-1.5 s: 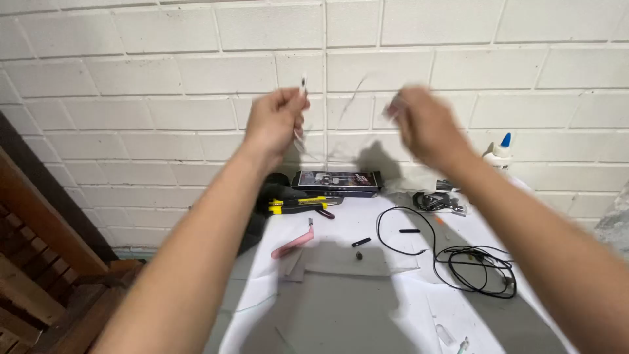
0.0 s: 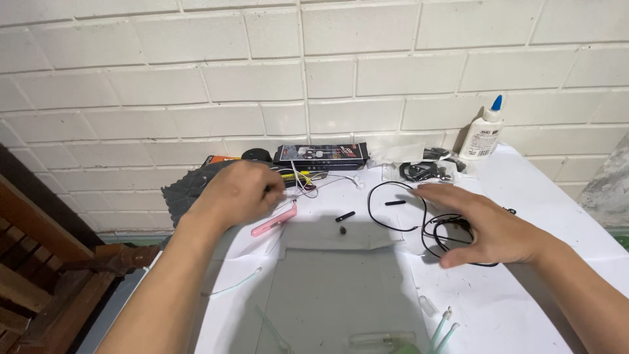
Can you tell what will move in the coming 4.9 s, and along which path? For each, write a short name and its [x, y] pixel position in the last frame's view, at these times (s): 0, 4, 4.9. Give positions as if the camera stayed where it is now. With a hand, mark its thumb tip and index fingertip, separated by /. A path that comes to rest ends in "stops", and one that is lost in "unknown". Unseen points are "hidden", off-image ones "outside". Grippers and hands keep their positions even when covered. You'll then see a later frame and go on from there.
white wired earphones: [307, 183] [290, 194] [290, 194]
black earphone cable: [438, 228] [439, 244] [438, 239]
left hand: [270, 191]/[273, 197] [360, 352]/[342, 349] [384, 229]/[399, 212]
right hand: [436, 257]/[418, 191] [449, 233]/[450, 236] [428, 208]/[424, 221]

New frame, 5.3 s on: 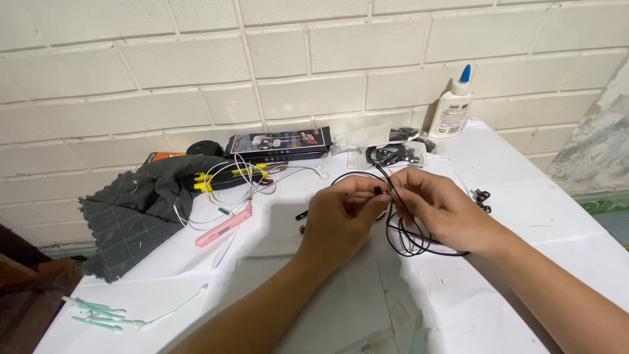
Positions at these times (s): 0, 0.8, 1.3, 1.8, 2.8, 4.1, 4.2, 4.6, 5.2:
black earphone cable: [408, 226] [372, 191] stops
plain black plastic casing strip: [378, 191] [349, 208] [373, 222] [370, 212] [375, 214] [378, 213] [376, 214] [373, 215] [368, 216]
black plastic casing strip with white dot: [303, 214] hidden hidden hidden hidden [312, 212] [313, 215] [356, 215] [371, 206]
left hand: [387, 199]/[386, 192] [360, 218]/[362, 208] [364, 226]/[363, 217] [357, 220]/[356, 207] [350, 215]/[348, 206] [299, 216]/[305, 208] [296, 214]/[306, 210] [345, 225]/[346, 211] [344, 229]/[342, 217]
right hand: [398, 189]/[393, 202] [398, 192]/[395, 174] [361, 234]/[372, 210] [382, 222]/[388, 218] [377, 222]/[391, 204] [393, 215]/[380, 203] [384, 217]/[378, 193] [367, 230]/[356, 206] [382, 210]/[391, 204]

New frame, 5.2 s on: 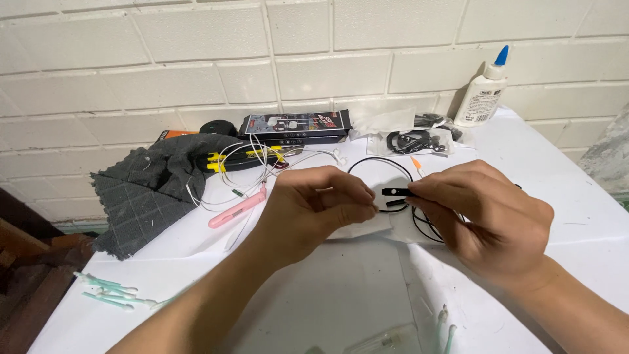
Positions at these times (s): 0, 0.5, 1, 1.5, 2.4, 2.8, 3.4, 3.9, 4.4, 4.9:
black plastic casing strip with white dot: [398, 192] [395, 197] [394, 196] [394, 200] [394, 204] [398, 203] [395, 205] stops
left hand: [368, 215]/[367, 203] [384, 213]/[376, 200] [385, 209]/[386, 184] [389, 211]/[386, 193] [389, 218]/[388, 202] [388, 211]/[390, 200] [386, 211]/[388, 206] [388, 214]/[386, 206] [382, 211]/[384, 204] [384, 207]/[380, 206]
right hand: [412, 197]/[424, 190] [401, 207]/[419, 196] [406, 213]/[410, 198] [405, 210]/[408, 199] [405, 212]/[406, 201] [406, 212]/[406, 198] [405, 212]/[404, 202] [404, 212]/[401, 205] [403, 214]/[405, 206] [402, 218]/[413, 212]

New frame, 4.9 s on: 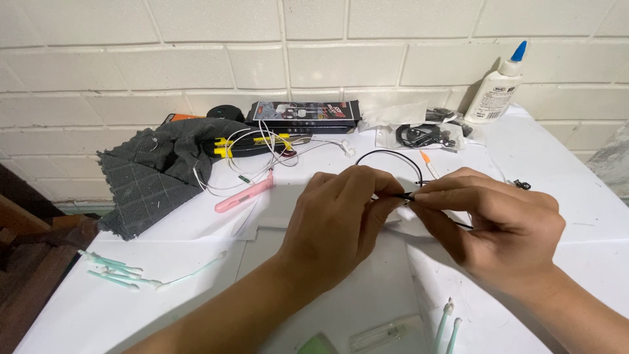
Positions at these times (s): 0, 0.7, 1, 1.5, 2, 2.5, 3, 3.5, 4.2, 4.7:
black plastic casing strip with white dot: [405, 196] [408, 198] [408, 197] [418, 207] [424, 200] [430, 199] [423, 196] [437, 201] [430, 196] [422, 192]
left hand: [395, 195]/[391, 193] [395, 199]/[390, 196] [399, 204]/[405, 213] [409, 217]/[410, 197] [406, 202]/[411, 200] [407, 200]/[415, 202] [409, 205]/[408, 199] [423, 222]/[417, 215] [403, 204]/[401, 200] [397, 199]/[390, 201]
right hand: [412, 207]/[424, 201] [411, 201]/[420, 196] [428, 221]/[424, 202] [449, 201]/[434, 210] [440, 202]/[422, 199] [455, 196]/[430, 211] [432, 195]/[422, 193] [439, 207]/[428, 191] [431, 203]/[428, 190] [424, 208]/[429, 193]

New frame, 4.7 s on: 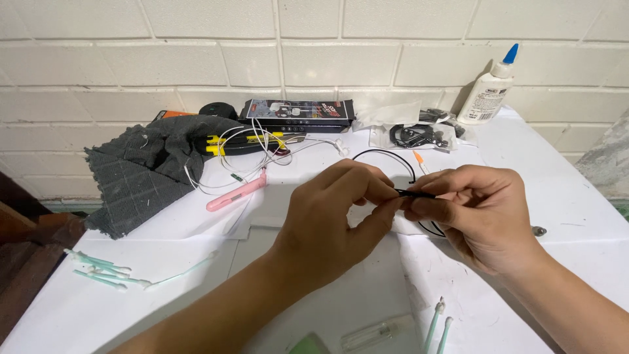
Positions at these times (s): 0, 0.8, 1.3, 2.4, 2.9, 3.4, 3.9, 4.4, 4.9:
left hand: [392, 201]/[385, 203] [390, 199]/[389, 194] [396, 202]/[384, 203] [387, 194]/[394, 183] [389, 193]/[393, 191] [388, 197]/[391, 191] [394, 198]/[400, 188] [392, 201]/[397, 193] [389, 190]/[392, 188]
right hand: [419, 210]/[423, 194] [413, 210]/[426, 198] [406, 208]/[431, 208] [424, 201]/[415, 187] [421, 198]/[410, 186] [408, 198]/[411, 193] [420, 196]/[424, 195] [421, 202]/[412, 182] [437, 188]/[413, 181]

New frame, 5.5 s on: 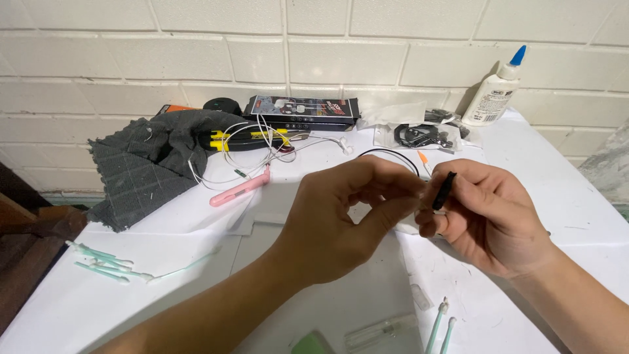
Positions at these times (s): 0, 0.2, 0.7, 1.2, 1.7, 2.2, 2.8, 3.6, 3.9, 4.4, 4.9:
black plastic casing strip with white dot: [444, 191] [433, 197] [422, 199] [404, 181] [407, 185] [405, 192] [412, 198] [412, 199] [410, 197] [411, 197] [417, 194]
left hand: [411, 200]/[421, 189] [416, 208]/[423, 204] [409, 208]/[419, 202] [398, 188]/[399, 164] [395, 190]/[396, 187] [397, 195]/[392, 187] [405, 203]/[399, 196] [408, 204]/[401, 196] [403, 202]/[399, 194] [404, 201]/[400, 196] [397, 200]/[404, 193]
right hand: [459, 187]/[433, 187] [450, 196]/[416, 200] [432, 195]/[426, 190] [427, 206]/[412, 178] [423, 189]/[408, 177] [423, 195]/[406, 196] [445, 195]/[419, 192] [442, 196]/[422, 196] [427, 202]/[418, 195] [432, 196]/[420, 196] [417, 197]/[411, 203]

